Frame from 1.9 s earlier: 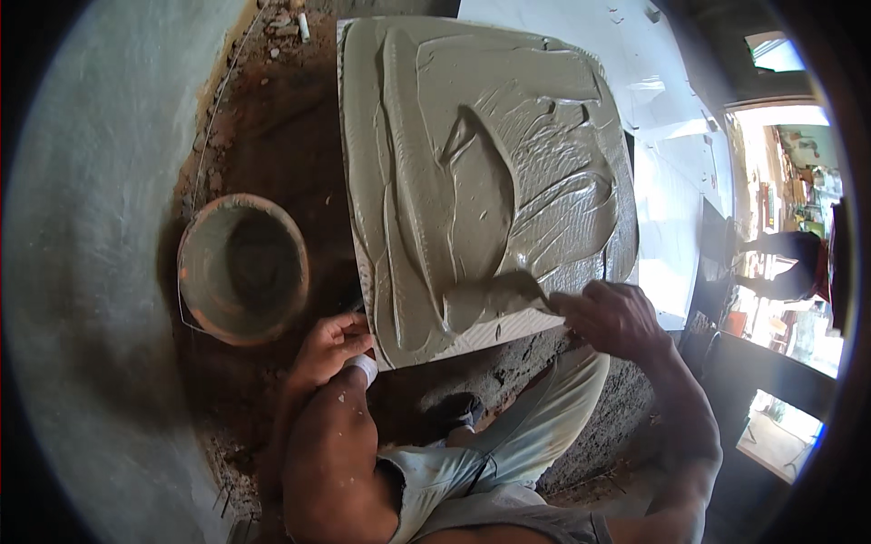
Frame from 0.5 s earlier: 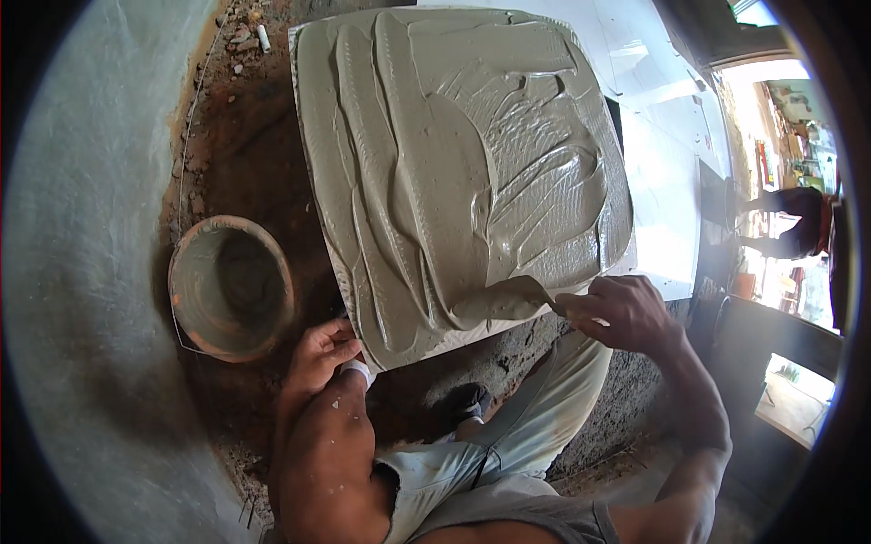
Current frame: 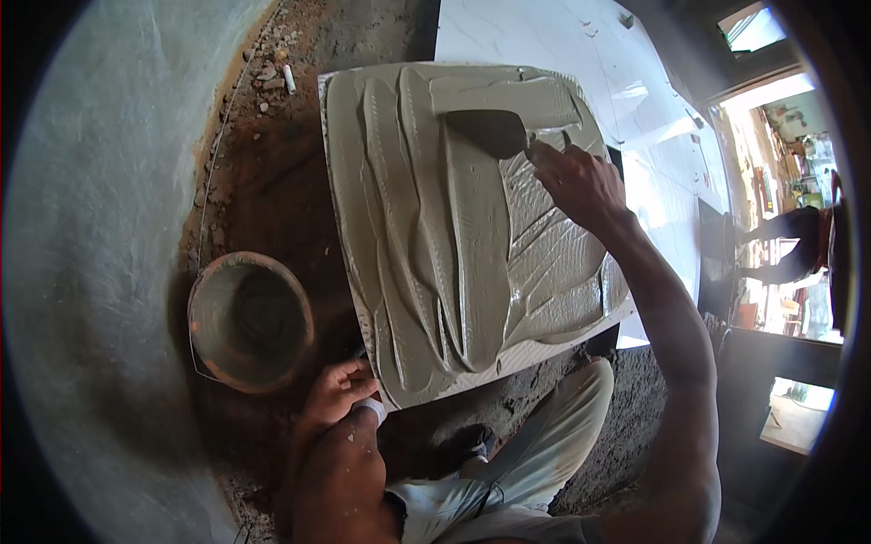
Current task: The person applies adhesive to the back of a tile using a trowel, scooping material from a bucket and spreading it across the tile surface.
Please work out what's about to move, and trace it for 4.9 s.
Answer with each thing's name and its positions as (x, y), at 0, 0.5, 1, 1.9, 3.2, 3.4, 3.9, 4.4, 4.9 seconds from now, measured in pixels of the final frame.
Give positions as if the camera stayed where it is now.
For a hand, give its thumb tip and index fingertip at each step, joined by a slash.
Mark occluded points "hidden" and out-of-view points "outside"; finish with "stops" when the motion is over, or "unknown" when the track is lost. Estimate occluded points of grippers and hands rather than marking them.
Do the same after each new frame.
steel trowel with wooden handle: (506, 136) (496, 82) (544, 256) (548, 247) (542, 98) (571, 158) (595, 336) (600, 252) (563, 101)
left hand: (375, 379)/(380, 368) (376, 382)/(381, 371) (368, 378)/(373, 364) (366, 379)/(371, 366) (368, 383)/(374, 372) (366, 382)/(370, 371) (356, 375)/(359, 366) (360, 376)/(364, 367) (360, 381)/(364, 369)
right hand: (544, 168)/(541, 148) (523, 86)/(526, 92) (591, 260)/(583, 252) (574, 297)/(572, 267) (576, 99)/(582, 111) (604, 162)/(607, 171) (637, 351)/(627, 336) (630, 287)/(626, 270) (582, 103)/(581, 107)

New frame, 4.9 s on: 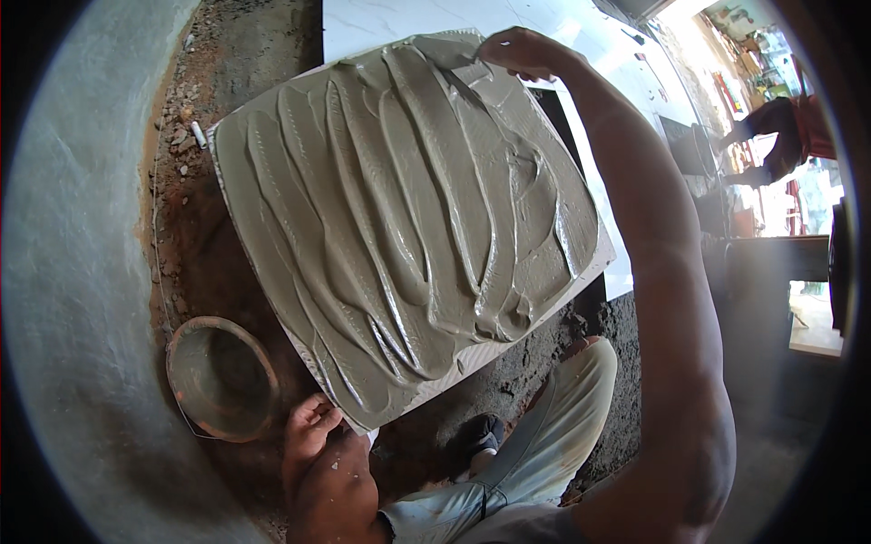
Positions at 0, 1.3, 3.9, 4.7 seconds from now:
steel trowel with wooden handle: (460, 58) (496, 66) (320, 120) (479, 106)
left hand: (335, 409)/(336, 395) (335, 410)/(336, 397) (357, 390)/(362, 379) (349, 398)/(351, 383)
right hand: (480, 54)/(483, 57) (524, 67)/(521, 76) (354, 130)/(364, 124) (524, 116)/(529, 128)

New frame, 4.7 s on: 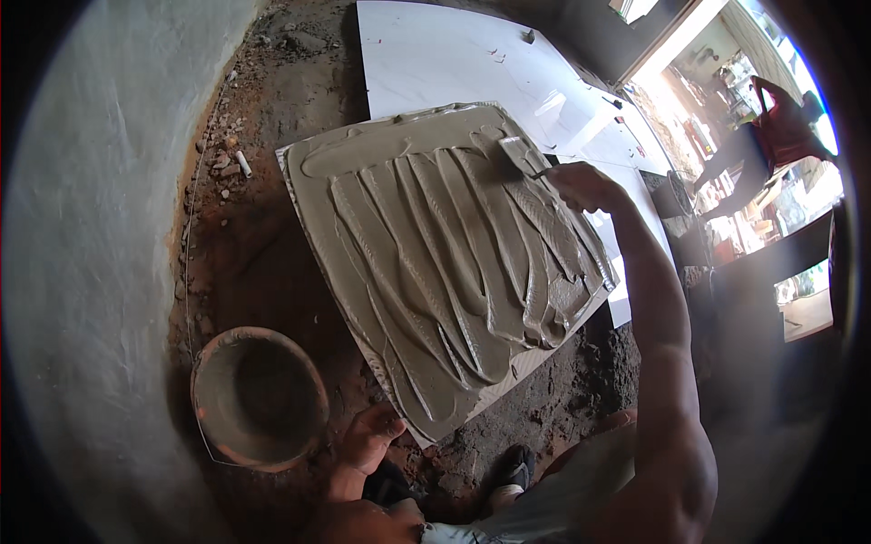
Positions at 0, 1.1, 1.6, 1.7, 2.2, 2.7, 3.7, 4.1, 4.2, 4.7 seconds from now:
steel trowel with wooden handle: (517, 163) (540, 209) (563, 210) (540, 220) (436, 351) (602, 257) (474, 393) (557, 360) (584, 341) (627, 285)
right hand: (553, 170)/(555, 181) (575, 218)/(569, 217) (586, 228)/(583, 231) (571, 244)/(566, 241) (496, 373)/(484, 347) (621, 267)/(614, 262) (530, 398)/(513, 376) (590, 391)/(586, 364) (613, 365)/(608, 345) (649, 299)/(646, 291)

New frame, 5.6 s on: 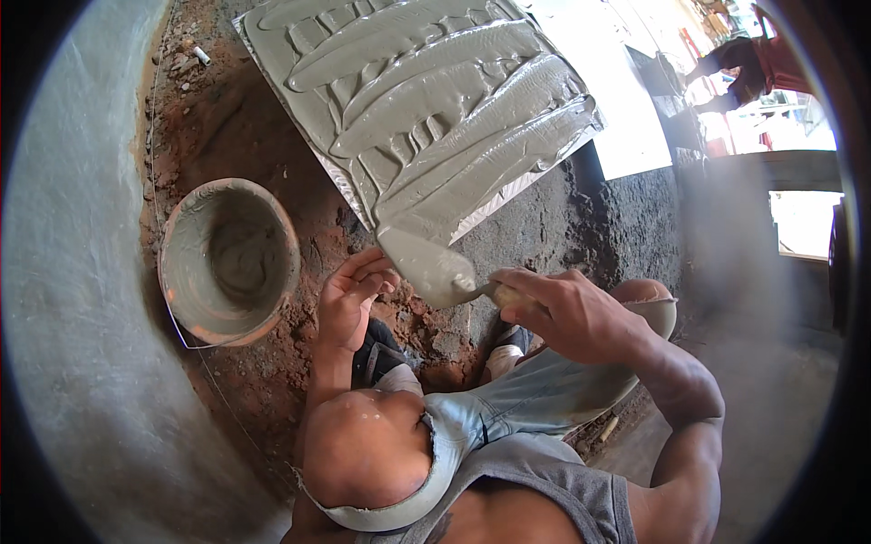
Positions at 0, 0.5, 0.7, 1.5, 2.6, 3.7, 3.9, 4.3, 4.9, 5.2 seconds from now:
steel trowel with wooden handle: (446, 276) (279, 258) (287, 280) (563, 203) (575, 165) (289, 213) (284, 279) (245, 268) (636, 160) (629, 150)
left hand: (378, 273)/(382, 247) (277, 344)/(285, 324) (227, 351)/(239, 335) (237, 336)/(248, 335) (345, 273)/(350, 262) (293, 356)/(294, 343) (292, 359)/(291, 347) (300, 348)/(304, 338) (402, 207)/(353, 218) (433, 222)/(376, 247)
right hand: (518, 298)/(505, 270) (348, 305)/(327, 261) (340, 320)/(322, 283) (601, 245)/(597, 227) (600, 205)/(603, 186) (383, 355)/(369, 272) (313, 311)/(292, 275) (311, 316)/(292, 285) (634, 260)/(655, 214) (632, 238)/(643, 200)

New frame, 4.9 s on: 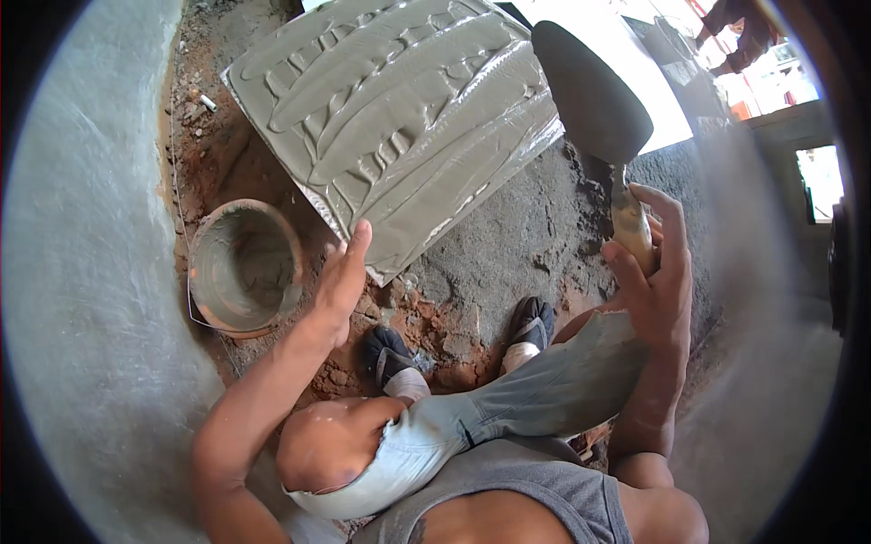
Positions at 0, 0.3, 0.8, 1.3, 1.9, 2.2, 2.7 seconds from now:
steel trowel with wooden handle: (608, 129) (607, 119) (610, 124) (212, 269) (234, 274) (253, 278) (282, 285)
left hand: (365, 220)/(342, 232) (377, 233)/(354, 258) (337, 147)/(316, 105) (306, 378)/(323, 364) (348, 399)/(363, 386) (346, 426)/(356, 413) (339, 528)/(355, 519)
right hand: (611, 246)/(633, 188) (617, 220)/(629, 173) (620, 215)/(634, 175) (264, 272)/(250, 259) (253, 292)/(249, 284) (290, 291)/(273, 263) (662, 281)/(661, 293)

